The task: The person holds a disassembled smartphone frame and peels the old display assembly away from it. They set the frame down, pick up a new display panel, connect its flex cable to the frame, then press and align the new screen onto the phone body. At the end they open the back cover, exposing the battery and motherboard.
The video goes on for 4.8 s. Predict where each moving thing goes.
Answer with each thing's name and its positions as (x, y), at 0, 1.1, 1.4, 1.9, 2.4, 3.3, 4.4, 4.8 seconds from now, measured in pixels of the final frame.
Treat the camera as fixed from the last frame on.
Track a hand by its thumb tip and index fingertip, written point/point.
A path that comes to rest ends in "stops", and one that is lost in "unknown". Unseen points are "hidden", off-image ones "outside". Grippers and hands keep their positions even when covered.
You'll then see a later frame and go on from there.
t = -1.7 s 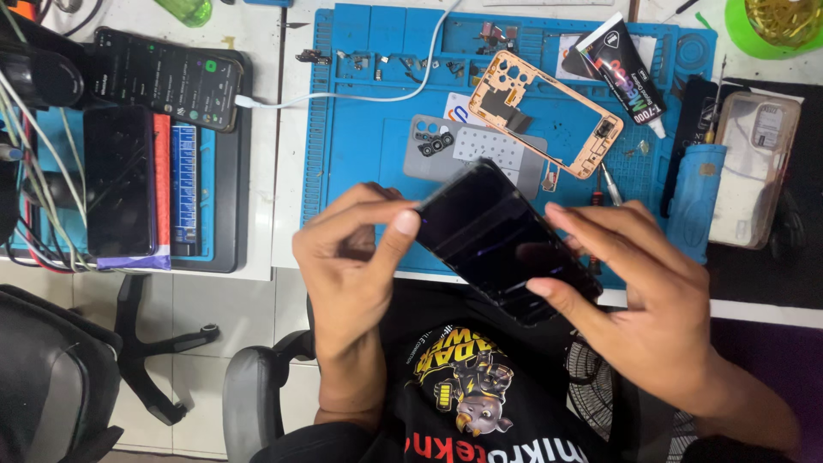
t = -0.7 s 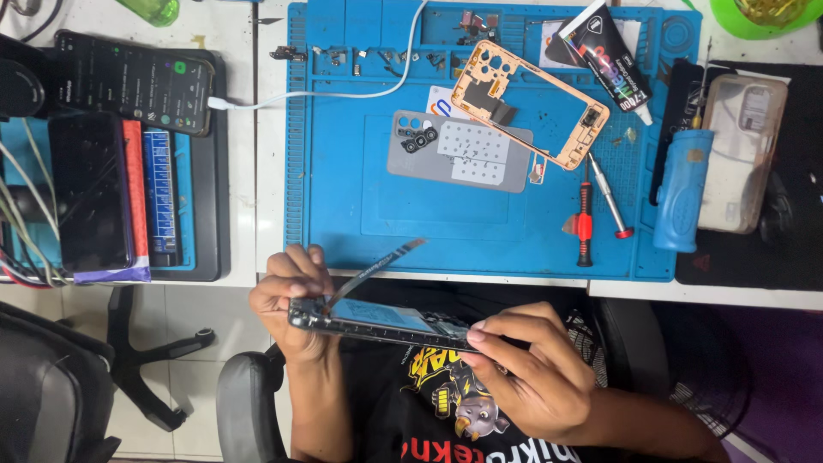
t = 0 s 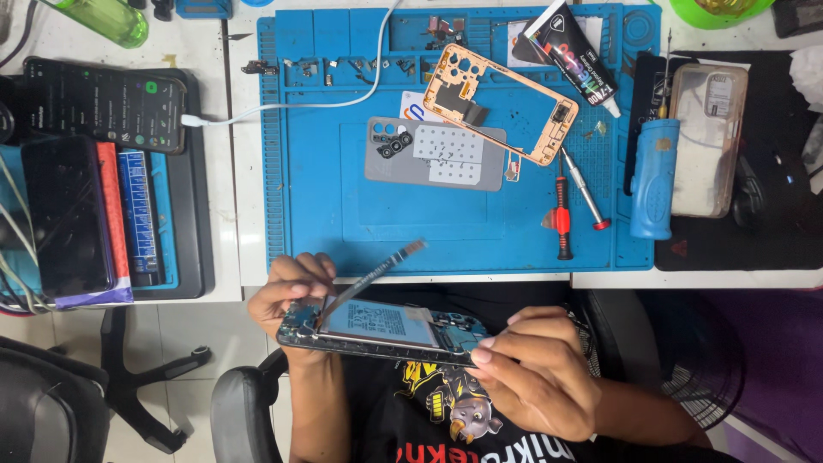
disassembled smartphone with black display and flex cable: (383, 332) (458, 349) (463, 310) (468, 273) (471, 280) (459, 267) (432, 278) (443, 280)
left hand: (301, 309)/(306, 291) (420, 408)/(466, 294) (441, 379)/(468, 268) (461, 342)/(469, 228) (465, 339)/(469, 229) (458, 303)/(449, 207) (450, 308)/(425, 221) (459, 316)/(431, 219)
right hand: (471, 362)/(483, 350) (480, 401)/(469, 398) (470, 384)/(496, 313) (481, 334)/(497, 257) (492, 329)/(501, 261) (481, 317)/(480, 254) (467, 329)/(467, 281) (473, 329)/(473, 267)

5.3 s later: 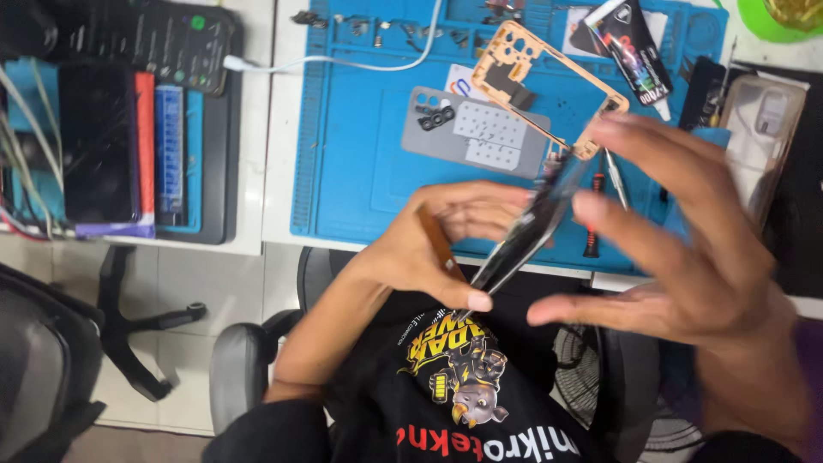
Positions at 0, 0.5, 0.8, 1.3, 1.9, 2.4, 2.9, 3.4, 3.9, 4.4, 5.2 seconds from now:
disassembled smartphone with black display and flex cable: (530, 226) (559, 228) (559, 232) (578, 249) (558, 275) (564, 280) (568, 282) (571, 290) (570, 295) (566, 301) (553, 309)
left hand: (481, 308)/(523, 204) (545, 254)/(583, 230) (545, 248)/(589, 195) (415, 307)/(470, 85) (523, 352)/(514, 218) (524, 352)/(514, 220) (527, 354)/(516, 222) (525, 360)/(520, 229) (527, 366)/(520, 239) (518, 367)/(510, 241) (511, 372)/(501, 242)
right hand: (536, 306)/(579, 209) (601, 253)/(563, 225) (580, 269)/(583, 219) (601, 264)/(640, 182) (582, 316)/(604, 210) (601, 339)/(607, 229) (598, 339)/(561, 270) (597, 344)/(547, 285) (597, 349)/(537, 295) (597, 360)/(529, 295) (577, 361)/(515, 293)

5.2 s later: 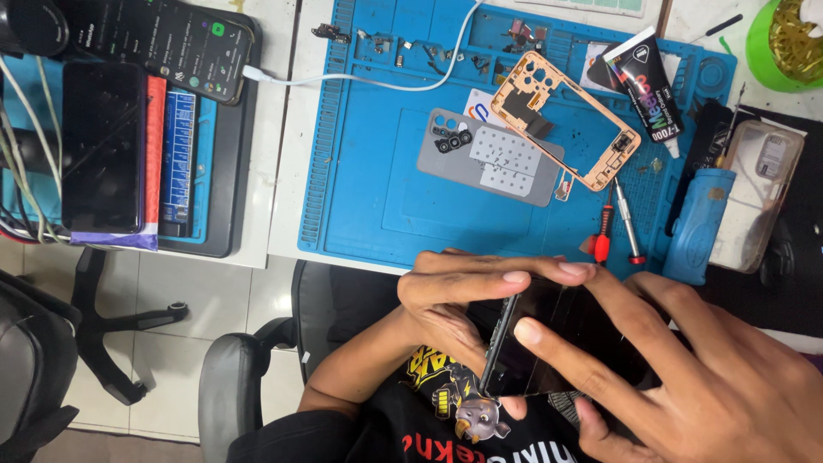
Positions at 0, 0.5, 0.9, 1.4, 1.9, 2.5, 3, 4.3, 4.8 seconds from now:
disassembled smartphone with black display and flex cable: (563, 340) (553, 335) (541, 316) (541, 286) (540, 282) (551, 285) (572, 267) (549, 251) (547, 264)
left hand: (517, 400)/(521, 275) (505, 405)/(514, 260) (497, 385)/(498, 217) (521, 361)/(510, 188) (512, 343)/(523, 171) (499, 348)/(514, 181) (519, 277)/(506, 234) (496, 259)/(489, 193) (492, 279)/(481, 221)
right hand: (581, 390)/(524, 320) (568, 389)/(512, 316) (552, 374)/(502, 283) (542, 361)/(520, 239) (548, 347)/(525, 227) (538, 352)/(551, 236) (556, 299)/(607, 199) (599, 274)/(618, 168) (603, 292)/(632, 221)

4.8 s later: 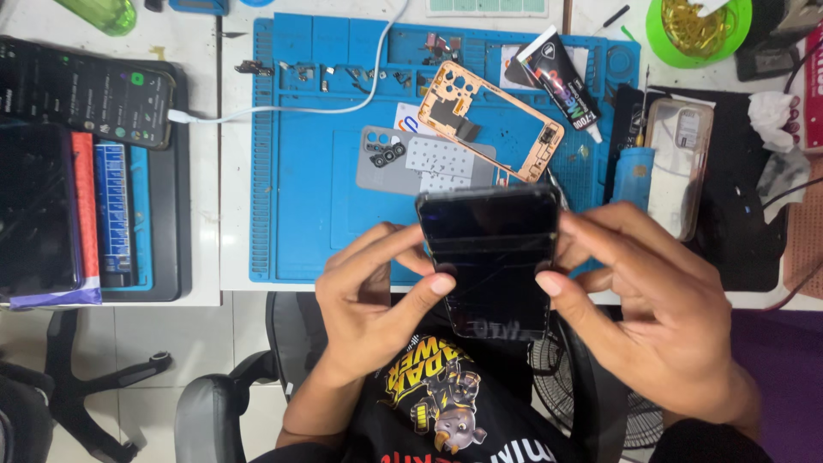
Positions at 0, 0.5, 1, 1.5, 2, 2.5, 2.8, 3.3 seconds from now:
disassembled smartphone with black display and flex cable: (492, 260) (481, 279) (505, 326) (510, 322) (514, 318) (509, 302) (521, 295) (554, 296)
left hand: (447, 282)/(426, 228) (453, 309)/(417, 220) (474, 362)/(475, 299) (493, 369)/(489, 327) (502, 367)/(497, 329) (491, 366)/(478, 329) (469, 396)/(477, 396) (461, 386)/(460, 341)
right hand: (549, 279)/(560, 208) (537, 304)/(550, 263) (551, 329)/(557, 296) (526, 320)/(549, 282) (526, 344)/(557, 305) (548, 348)/(584, 318) (557, 373)/(582, 380) (591, 402)/(611, 361)

